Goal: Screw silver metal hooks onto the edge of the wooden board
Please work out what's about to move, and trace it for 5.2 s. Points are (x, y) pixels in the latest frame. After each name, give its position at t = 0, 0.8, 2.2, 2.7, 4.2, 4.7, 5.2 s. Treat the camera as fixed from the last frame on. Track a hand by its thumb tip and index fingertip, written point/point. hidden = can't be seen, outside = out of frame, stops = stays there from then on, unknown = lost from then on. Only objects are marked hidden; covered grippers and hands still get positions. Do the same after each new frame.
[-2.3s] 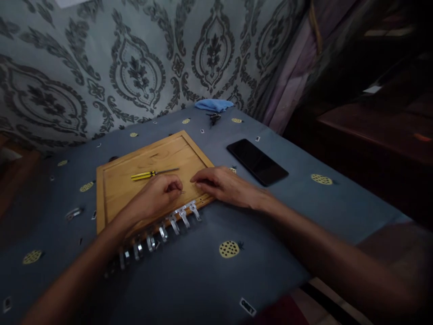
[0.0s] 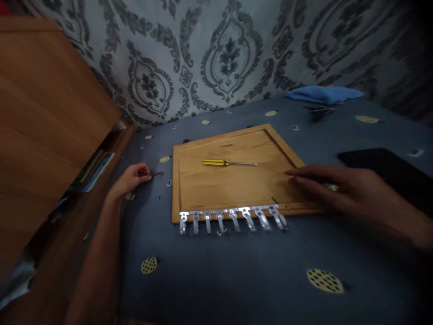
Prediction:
silver metal hook: (156, 174) (211, 184) (215, 182) (236, 172) (312, 215) (315, 213) (316, 213)
left hand: (151, 169)/(152, 165) (212, 177)/(211, 173) (207, 183)/(214, 182) (211, 182)/(214, 179) (283, 208)/(284, 211) (294, 236)/(286, 217) (300, 236)/(285, 218)
right hand: (295, 181)/(283, 177) (279, 194)/(267, 191) (220, 184)/(218, 188) (239, 177)/(243, 183) (303, 221)/(312, 241) (304, 219)/(317, 244) (304, 219)/(320, 245)

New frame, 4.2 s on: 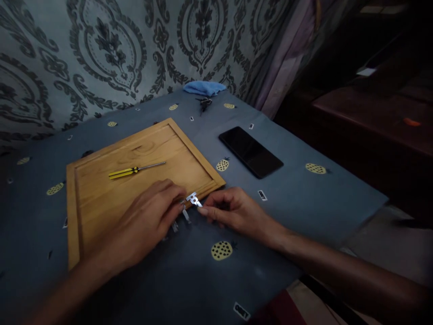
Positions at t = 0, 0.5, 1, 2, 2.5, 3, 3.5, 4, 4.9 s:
left hand: (182, 202)/(187, 202) (198, 221)/(191, 206) (202, 218)/(191, 206) (198, 214)/(193, 206) (198, 214)/(193, 206) (196, 213)/(192, 205) (162, 190)/(167, 190) (166, 197)/(168, 201) (171, 196)/(174, 206)
right hand: (194, 209)/(207, 221) (191, 209)/(208, 222) (190, 210)/(209, 224) (212, 212)/(200, 208) (213, 211)/(198, 207) (213, 211)/(197, 208) (211, 212)/(196, 208) (203, 218)/(198, 211) (201, 216)/(199, 212)

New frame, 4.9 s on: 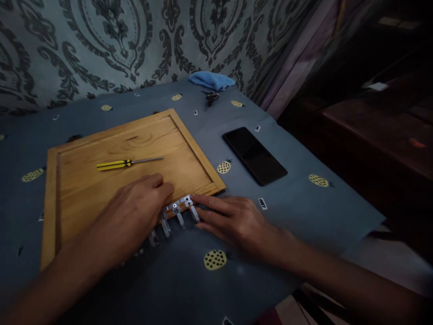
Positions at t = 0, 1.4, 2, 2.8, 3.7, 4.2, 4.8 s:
left hand: (165, 195)/(168, 206) (183, 192)/(187, 197) (188, 191)/(186, 197) (190, 193)/(188, 187) (190, 215)/(182, 178) (192, 217)/(183, 183) (191, 217)/(184, 183)
right hand: (197, 221)/(194, 215) (197, 221)/(193, 215) (197, 223)/(194, 215) (197, 222)/(193, 214) (202, 217)/(193, 213) (201, 203)/(182, 193) (204, 199)/(183, 201)

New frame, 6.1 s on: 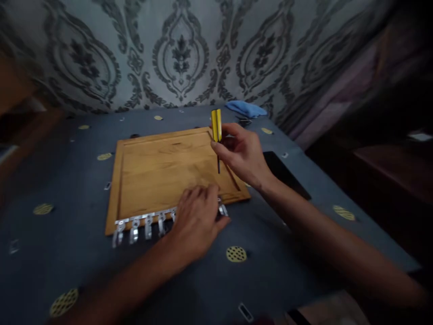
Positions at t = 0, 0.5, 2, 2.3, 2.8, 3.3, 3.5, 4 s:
yellow and black screwdriver: (218, 140) (254, 171) (246, 176) (244, 175) stops
right hand: (209, 144)/(208, 137) (247, 165)/(248, 161) (231, 176)/(241, 172) (239, 172)/(235, 161) (237, 177)/(236, 175) (242, 173)/(236, 166) (240, 174)/(239, 171) (239, 175)/(240, 171)

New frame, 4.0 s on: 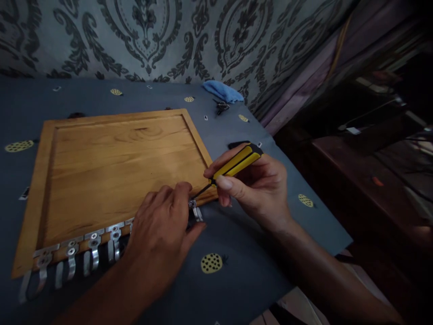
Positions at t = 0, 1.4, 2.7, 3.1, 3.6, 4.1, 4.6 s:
yellow and black screwdriver: (216, 177) (222, 181) (218, 176) (211, 169) (207, 170) (213, 174) (212, 174)
right hand: (213, 176)/(215, 167) (213, 180)/(223, 175) (210, 180)/(219, 170) (206, 170)/(203, 165) (199, 172)/(203, 167) (209, 169)/(196, 159) (204, 175)/(198, 162)

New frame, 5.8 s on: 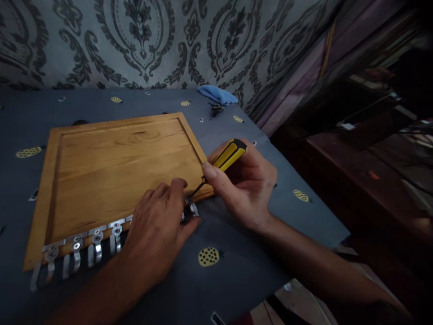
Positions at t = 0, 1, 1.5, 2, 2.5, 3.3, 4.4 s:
right hand: (197, 162)/(218, 174) (200, 166)/(194, 160) (198, 167)/(207, 163) (191, 170)/(219, 177) (198, 176)/(197, 170) (200, 165)/(219, 173) (192, 173)/(204, 175)

